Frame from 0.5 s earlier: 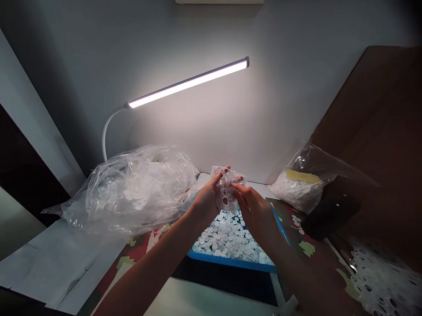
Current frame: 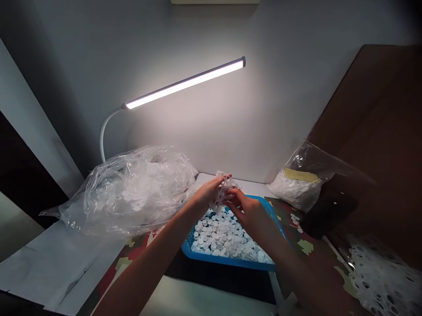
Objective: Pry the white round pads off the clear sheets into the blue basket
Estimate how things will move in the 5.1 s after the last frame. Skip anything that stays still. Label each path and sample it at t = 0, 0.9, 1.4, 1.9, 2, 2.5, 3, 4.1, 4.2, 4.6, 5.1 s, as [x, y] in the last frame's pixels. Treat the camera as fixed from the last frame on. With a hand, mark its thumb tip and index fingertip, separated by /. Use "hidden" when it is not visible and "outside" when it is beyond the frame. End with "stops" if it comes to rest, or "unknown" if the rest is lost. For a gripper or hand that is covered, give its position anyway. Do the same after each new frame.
clear sheet with empty round holes: [223, 190] [225, 192] [224, 185] [218, 187] [217, 187] [221, 190] [213, 185] [212, 180] [214, 180] [220, 180] [223, 184]
left hand: [224, 176]/[231, 175] [223, 179]/[227, 175] [221, 175]/[226, 172] [214, 175]/[221, 172] [213, 175]/[220, 173] [218, 178]/[228, 177] [209, 176]/[216, 173] [219, 177]/[209, 166] [220, 177]/[208, 165] [230, 186]/[220, 167] [229, 186]/[219, 166]
right hand: [228, 202]/[224, 197] [225, 229]/[225, 237] [225, 207]/[221, 199] [233, 203]/[220, 195] [234, 203]/[220, 195] [237, 206]/[223, 206] [217, 236]/[213, 242] [228, 224]/[216, 228] [227, 222]/[213, 219] [232, 200]/[224, 187] [231, 210]/[220, 214]

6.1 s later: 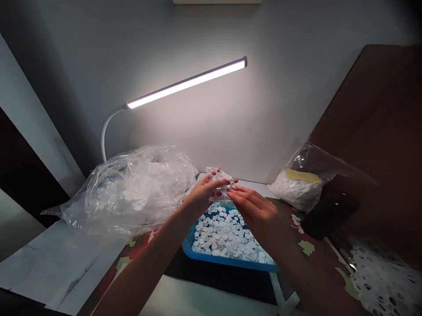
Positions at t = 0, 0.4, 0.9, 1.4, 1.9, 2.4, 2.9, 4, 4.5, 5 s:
clear sheet with empty round holes: [220, 183] [223, 189] [232, 185] [235, 189] [224, 190] [227, 184] [228, 183] [216, 185] [223, 186] [216, 183]
left hand: [229, 180]/[225, 171] [233, 179]/[235, 177] [236, 177]/[240, 182] [236, 185]/[240, 181] [224, 178]/[224, 178] [234, 189]/[228, 172] [231, 190]/[230, 168] [224, 176]/[218, 167] [234, 186]/[224, 170] [224, 177]/[214, 164]
right hand: [237, 202]/[226, 195] [236, 199]/[233, 191] [235, 203]/[226, 194] [236, 206]/[230, 207] [230, 216]/[230, 225] [235, 202]/[232, 192] [250, 193]/[252, 188] [232, 216]/[228, 217] [241, 193]/[236, 189] [237, 208]/[233, 206]

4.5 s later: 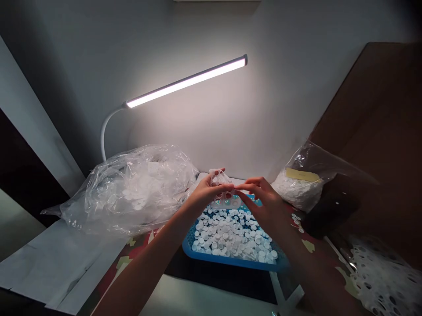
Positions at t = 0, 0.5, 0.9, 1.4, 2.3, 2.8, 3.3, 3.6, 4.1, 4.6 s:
clear sheet with empty round holes: [223, 185] [216, 182] [221, 184] [218, 183] [249, 209] [236, 210] [232, 200] [224, 192] [253, 188] outside
left hand: [234, 186]/[224, 169] [224, 177]/[213, 164] [230, 180]/[219, 164] [223, 179]/[220, 165] [251, 230]/[257, 202] [230, 172]/[244, 174] [231, 175]/[243, 180] [225, 172]/[234, 180] [227, 170]/[234, 175] [207, 156]/[216, 157]
right hand: [241, 193]/[236, 188] [237, 208]/[233, 205] [234, 202]/[230, 198] [227, 229]/[225, 221] [278, 175]/[264, 176] [236, 206]/[250, 212] [259, 176]/[233, 177] [279, 172]/[259, 159] [284, 167]/[274, 156] outside

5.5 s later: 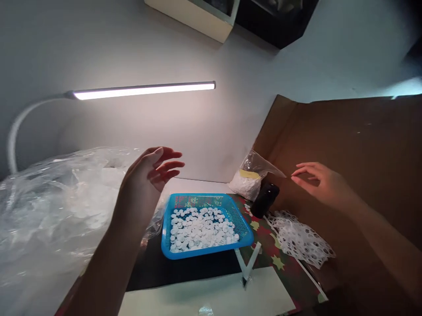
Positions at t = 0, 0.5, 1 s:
left hand: [165, 151]/[171, 153] [172, 160]/[158, 208] [214, 209]/[207, 223]

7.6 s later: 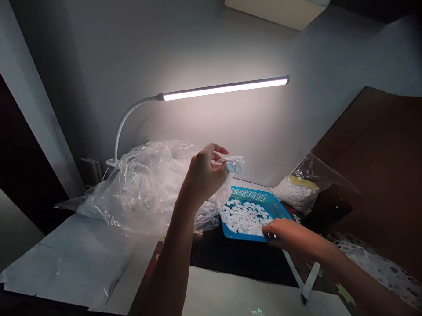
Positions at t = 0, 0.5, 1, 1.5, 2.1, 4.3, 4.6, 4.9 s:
blue plastic basket: [252, 216] [252, 193] stops
clear sheet filled with white round pads: [225, 178] [222, 196] [252, 260] [248, 263] [338, 252] [263, 262] [260, 270] [264, 280]
slim white utility knife: [310, 282] [310, 282] [310, 282] [310, 282] hidden [313, 289] [314, 277] [319, 267]
left hand: [229, 164]/[230, 157] [233, 155]/[222, 170] [273, 155]/[266, 160] [302, 195]/[296, 187] outside/[298, 250] outside [285, 302]/[276, 262] [289, 304]/[275, 263]
right hand: [274, 242]/[269, 243] [246, 200]/[241, 189] [261, 226]/[248, 225] [252, 245]/[243, 225] [374, 263]/[335, 226] [317, 289]/[314, 287] [317, 277]/[315, 279] [323, 246]/[305, 234]

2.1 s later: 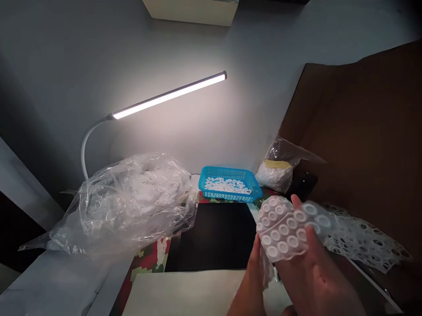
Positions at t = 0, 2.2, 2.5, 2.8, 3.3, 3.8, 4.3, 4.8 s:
clear sheet filled with white round pads: [284, 230] [235, 254] [236, 262] [240, 270] [238, 269] [230, 241] [230, 245] [230, 246]
slim white utility knife: hidden [286, 266] [285, 255] [285, 245] [294, 239] [272, 225] [248, 232] [248, 237]
left hand: outside/[259, 235] outside/[280, 298] [259, 286]/[251, 250] [262, 287]/[251, 251] [265, 288]/[250, 253] [244, 272]/[244, 250] [249, 271]/[246, 252] [246, 272]/[246, 255]
right hand: [298, 235]/[278, 206] [290, 265]/[289, 264] [288, 254]/[289, 256] [285, 225]/[274, 216] [273, 220]/[267, 222] [253, 218]/[249, 214] [231, 231]/[224, 228] [231, 234]/[223, 234]

